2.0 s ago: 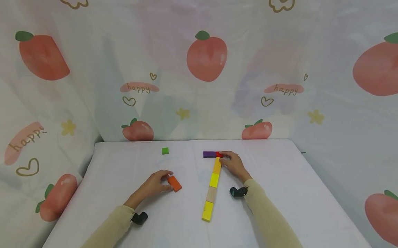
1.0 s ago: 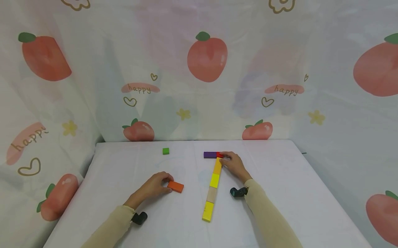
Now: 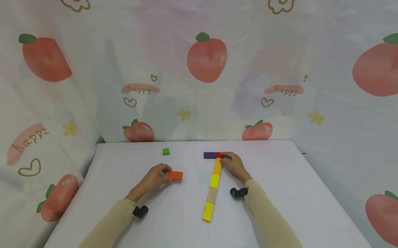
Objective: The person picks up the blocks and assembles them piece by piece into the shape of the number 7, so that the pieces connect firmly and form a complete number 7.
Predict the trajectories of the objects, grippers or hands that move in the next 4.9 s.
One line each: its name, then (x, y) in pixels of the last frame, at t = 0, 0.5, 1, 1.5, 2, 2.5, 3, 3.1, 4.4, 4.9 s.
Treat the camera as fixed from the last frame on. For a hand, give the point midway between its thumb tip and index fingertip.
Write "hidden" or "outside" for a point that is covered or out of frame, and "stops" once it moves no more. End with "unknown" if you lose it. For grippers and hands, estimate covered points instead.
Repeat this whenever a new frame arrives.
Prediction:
orange rectangular block: (175, 176) (178, 168) (181, 162) (184, 159) (189, 156) (193, 155) (195, 154) stops
left hand: (179, 176) (181, 168) (185, 162) (188, 159) (193, 157) (197, 155) (199, 155) stops

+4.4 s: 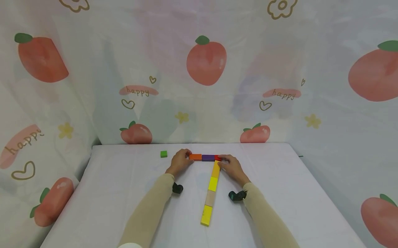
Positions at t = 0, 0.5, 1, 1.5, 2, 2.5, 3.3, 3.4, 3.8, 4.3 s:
left hand: (199, 158) (200, 157) (199, 157) (197, 157) (190, 156) (184, 156) (173, 153) (172, 153) (169, 153) (169, 152)

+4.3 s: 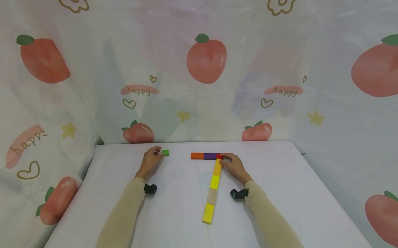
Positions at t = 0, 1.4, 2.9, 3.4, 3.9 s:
small green block: (165, 153) (165, 153) (169, 155) (174, 155) (181, 155)
left hand: (170, 151) (170, 153) (174, 155) (180, 155) (187, 154)

